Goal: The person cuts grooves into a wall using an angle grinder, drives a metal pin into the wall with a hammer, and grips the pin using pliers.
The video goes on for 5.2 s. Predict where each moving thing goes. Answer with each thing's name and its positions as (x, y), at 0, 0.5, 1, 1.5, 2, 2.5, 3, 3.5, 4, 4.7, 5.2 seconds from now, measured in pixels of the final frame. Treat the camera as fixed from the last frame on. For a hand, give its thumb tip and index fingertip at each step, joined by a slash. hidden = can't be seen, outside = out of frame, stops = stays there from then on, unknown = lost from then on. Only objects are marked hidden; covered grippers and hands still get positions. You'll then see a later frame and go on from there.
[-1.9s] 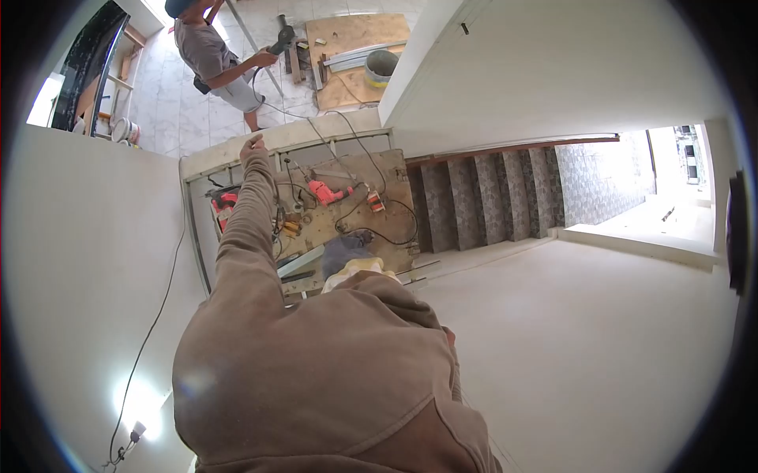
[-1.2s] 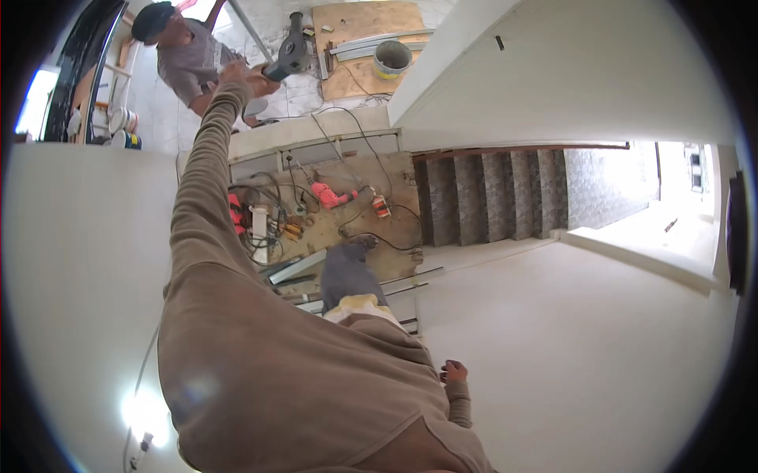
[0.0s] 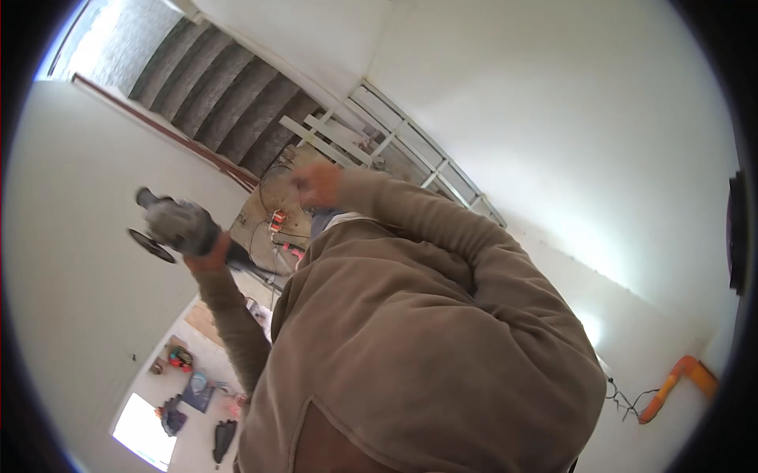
dark green corded angle grinder: (189, 232) (223, 101) (281, 83) (339, 40) (378, 19) (392, 11) stops
left hand: (224, 232)/(204, 220) (272, 72)/(262, 65) (308, 71)/(320, 78) (313, 33)/(337, 35) (348, 14)/(380, 17) (423, 25)/(412, 17) (403, 15)/(398, 17) (409, 32)/(402, 14) (410, 34)/(401, 14) (411, 30)/(402, 15) (412, 17)/(396, 16)
right hand: (293, 205)/(289, 185) (324, 159)/(309, 122) (326, 147)/(327, 117) (379, 85)/(362, 81) (406, 52)/(401, 46) (418, 46)/(416, 37) (415, 39)/(415, 32) (414, 38)/(413, 32) (413, 38)/(412, 33) (414, 38)/(412, 35) (420, 39)/(417, 36)

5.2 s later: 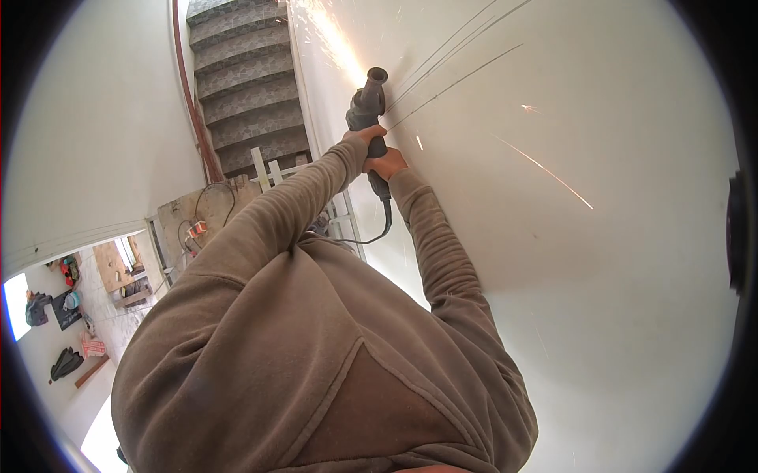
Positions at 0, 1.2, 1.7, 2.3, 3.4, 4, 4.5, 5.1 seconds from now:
dark green corded angle grinder: (368, 122) (365, 115) (365, 115) (364, 117) (367, 119) (344, 117) (358, 121) (364, 120)
left hand: (380, 142)/(374, 130) (377, 120)/(376, 129) (378, 124)/(375, 130) (346, 106)/(368, 117) (355, 108)/(375, 123) (314, 101)/(352, 114) (373, 149)/(375, 136) (382, 135)/(376, 135)
right hand: (364, 169)/(370, 163) (363, 159)/(371, 158) (364, 160)/(369, 159) (357, 153)/(358, 151) (359, 155)/(363, 150) (338, 153)/(342, 150) (354, 163)/(367, 152) (359, 164)/(368, 158)

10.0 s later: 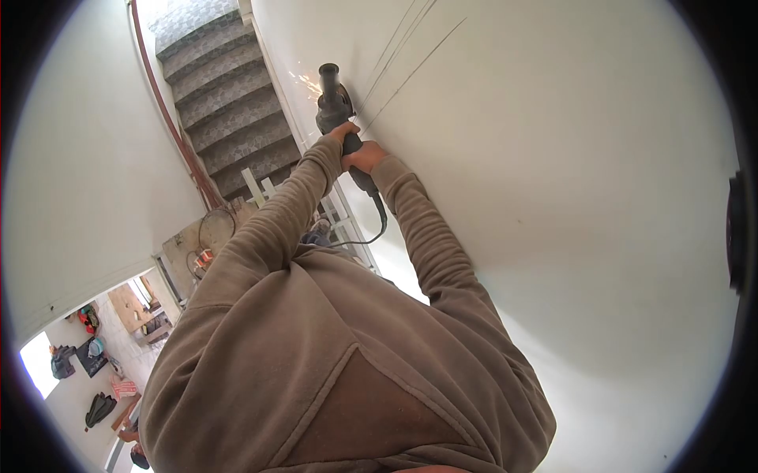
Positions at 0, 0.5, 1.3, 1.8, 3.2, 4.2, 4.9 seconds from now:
dark green corded angle grinder: (339, 124) (339, 123) (338, 124) (317, 131) (337, 136) (339, 129) (338, 126)
left hand: (355, 130)/(355, 134) (355, 126)/(352, 136) (354, 137)/(349, 134) (335, 136)/(330, 139) (353, 141)/(349, 143) (350, 160)/(348, 140) (351, 153)/(350, 136)
right hand: (345, 168)/(354, 162) (345, 167)/(355, 161) (345, 168)/(354, 163) (325, 180)/(337, 164) (340, 183)/(348, 166) (343, 174)/(349, 165) (343, 172)/(349, 164)

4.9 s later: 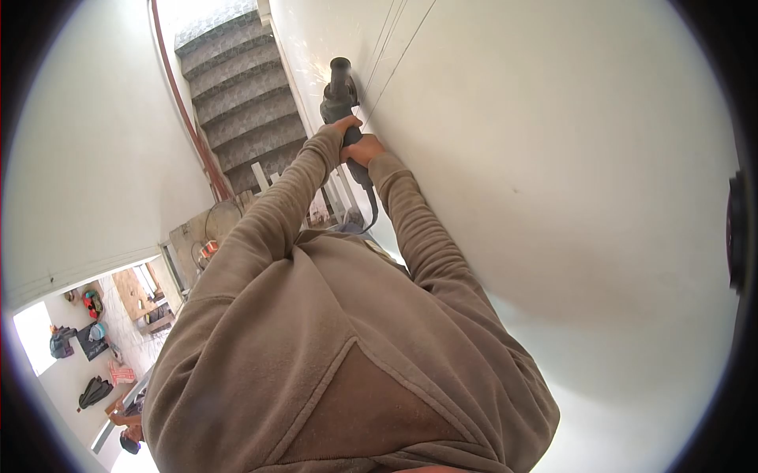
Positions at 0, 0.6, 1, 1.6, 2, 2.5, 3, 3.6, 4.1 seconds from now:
left hand: (354, 142)/(354, 126) (355, 119)/(353, 126) (356, 121)/(354, 130) (358, 127)/(354, 129) (356, 126)/(353, 129) (358, 123)/(353, 132) (359, 126)/(353, 132) (356, 117)/(354, 127) (352, 122)/(350, 129)

